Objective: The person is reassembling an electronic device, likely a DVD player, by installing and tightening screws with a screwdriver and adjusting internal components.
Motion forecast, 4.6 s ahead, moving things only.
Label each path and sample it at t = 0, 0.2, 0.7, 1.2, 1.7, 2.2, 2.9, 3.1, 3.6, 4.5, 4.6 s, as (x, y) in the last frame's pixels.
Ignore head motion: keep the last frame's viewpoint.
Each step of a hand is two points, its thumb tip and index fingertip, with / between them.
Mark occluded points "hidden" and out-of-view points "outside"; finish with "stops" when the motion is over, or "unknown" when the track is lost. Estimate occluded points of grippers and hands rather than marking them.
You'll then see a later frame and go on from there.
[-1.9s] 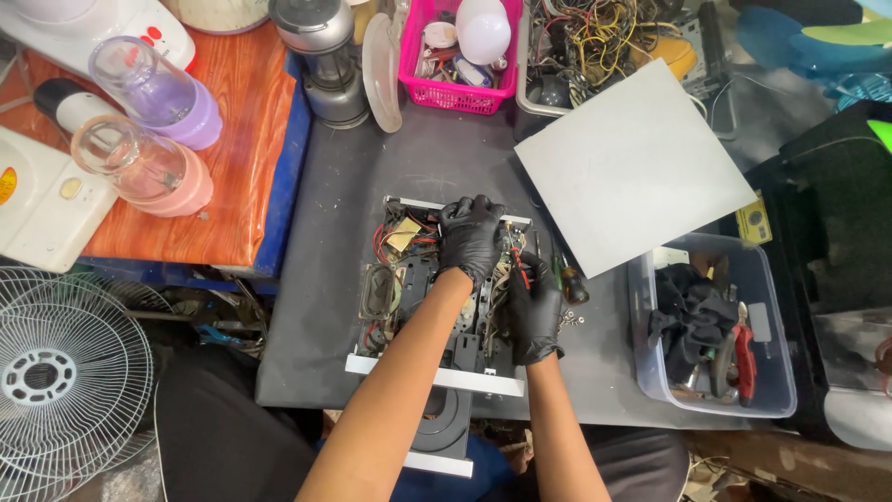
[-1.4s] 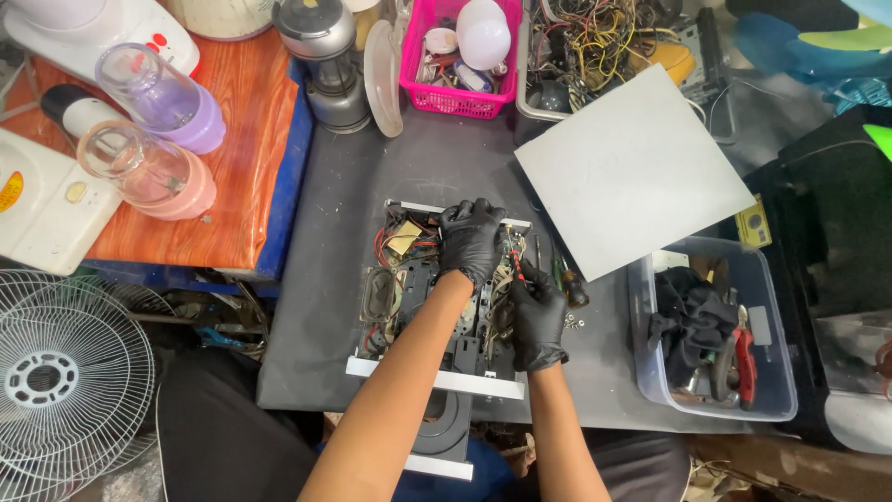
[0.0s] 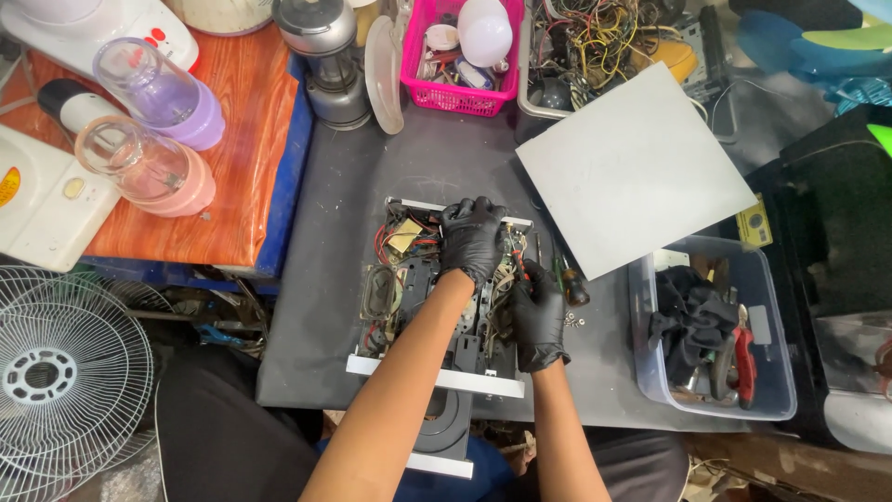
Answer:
right hand: (521, 283)/(520, 262) (524, 285)/(524, 262) (516, 281)/(521, 262) (517, 279)/(520, 261) (515, 272)/(523, 249) (508, 281)/(512, 284) (502, 287)/(509, 283) (519, 281)/(515, 285) (508, 284)/(514, 281) (513, 282)/(516, 279) (515, 281)/(519, 277)

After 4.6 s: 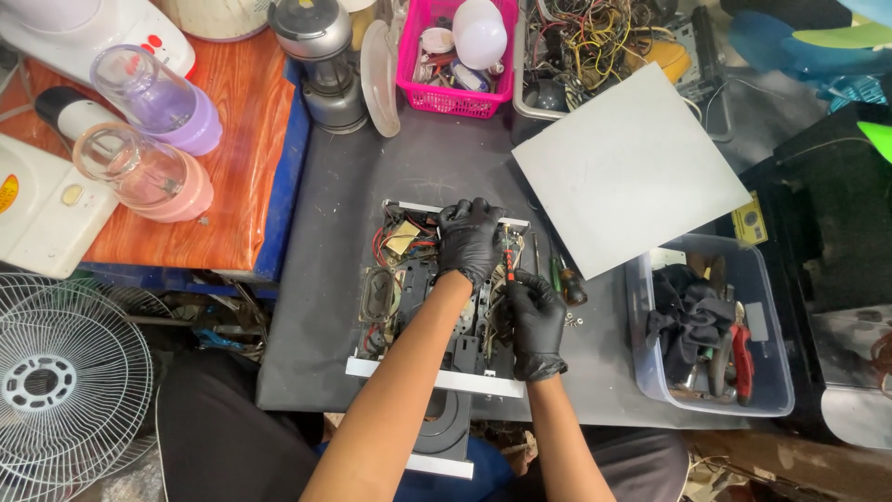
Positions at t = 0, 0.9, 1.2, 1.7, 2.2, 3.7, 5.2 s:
right hand: (513, 282)/(517, 278) (502, 284)/(514, 279) (510, 280)/(521, 273) (518, 278)/(523, 273) (520, 276)/(526, 272) (527, 270)/(533, 248) (516, 241)/(518, 242)

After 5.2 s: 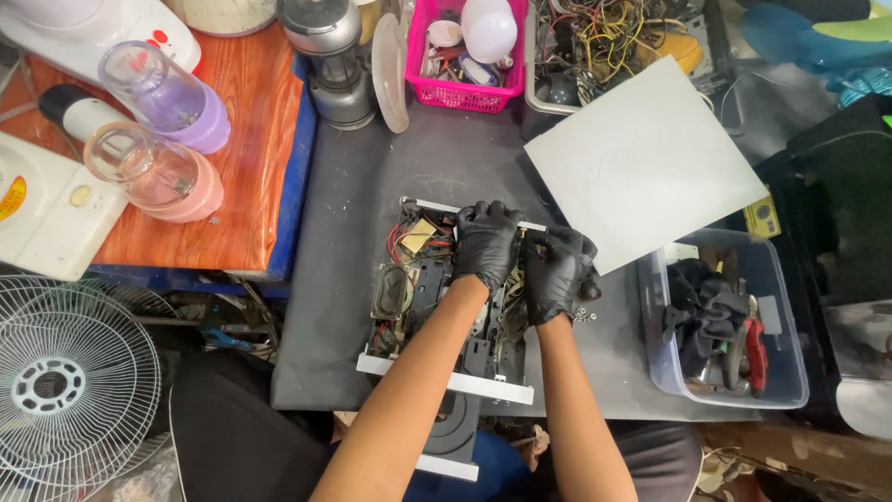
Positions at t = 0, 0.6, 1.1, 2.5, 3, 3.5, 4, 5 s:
left hand: (509, 240)/(513, 224) (510, 239)/(517, 223) (506, 237)/(517, 224) (504, 239)/(507, 213) (392, 284)/(374, 261) (412, 287)/(400, 285) (397, 288)/(385, 280) (535, 333)/(539, 306)
right hand: (527, 236)/(529, 237) (523, 234)/(527, 234) (521, 229)/(524, 230) (532, 276)/(535, 277) (525, 286)/(527, 288) (529, 285)/(532, 287) (529, 284)/(530, 286) (567, 306)/(571, 309)

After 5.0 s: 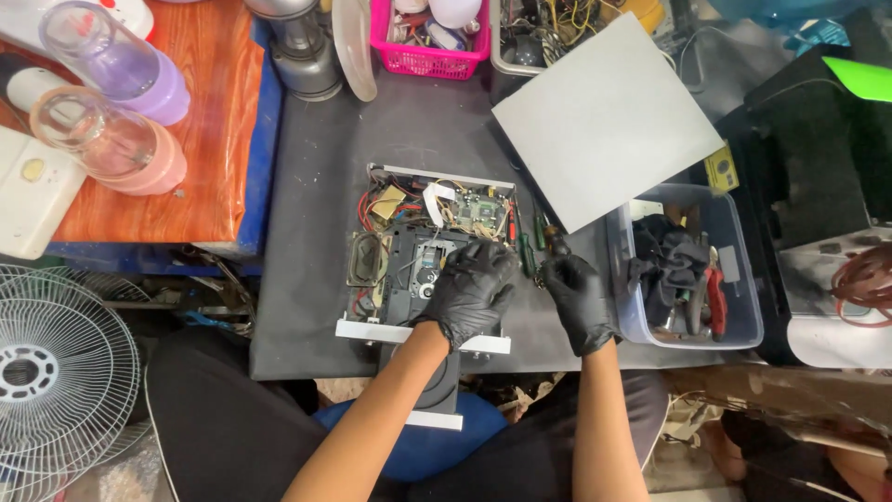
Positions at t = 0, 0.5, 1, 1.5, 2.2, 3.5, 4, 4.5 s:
left hand: (511, 293)/(514, 266) (525, 295)/(529, 282) (523, 272)/(517, 261) (516, 272)/(516, 259) (530, 263)/(517, 256) (468, 234)/(479, 210) (369, 245)/(351, 246) (373, 246)/(343, 229)
right hand: (542, 266)/(545, 268) (542, 291)/(545, 289) (528, 285)/(531, 281) (552, 267)/(554, 263) (549, 264)/(550, 258) (506, 258)/(519, 232) (478, 239)/(495, 222) (509, 218)/(512, 209)

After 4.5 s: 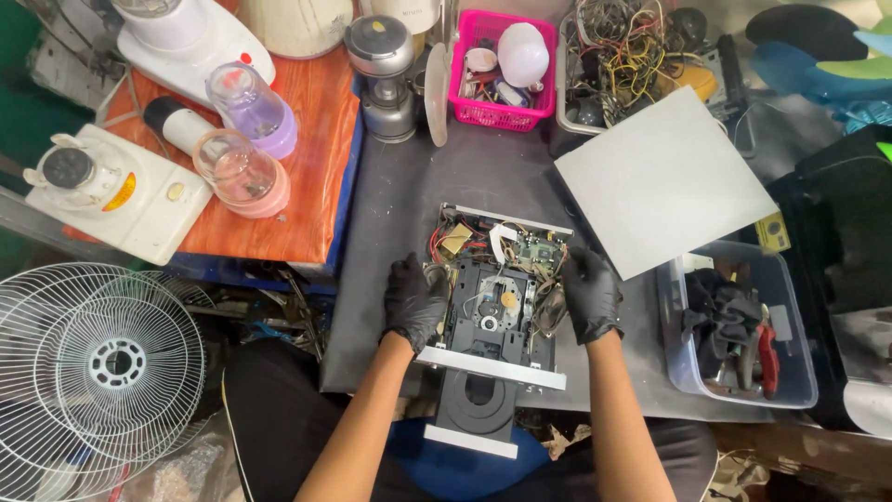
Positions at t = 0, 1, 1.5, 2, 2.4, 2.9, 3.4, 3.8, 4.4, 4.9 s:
left hand: (440, 276)/(414, 259) (526, 253)/(520, 207) (523, 253)/(518, 210) (524, 253)/(518, 213) (523, 251)/(519, 212) (549, 245)/(539, 223) (545, 239)/(540, 224) stops
right hand: (567, 260)/(569, 252) (528, 228)/(526, 221) (524, 231)/(524, 230) (544, 225)/(545, 226) (545, 211)/(544, 218) (539, 224)/(545, 225) (543, 227)/(543, 228) (539, 230)/(540, 229) (543, 223)/(542, 226) (566, 234)/(561, 220)

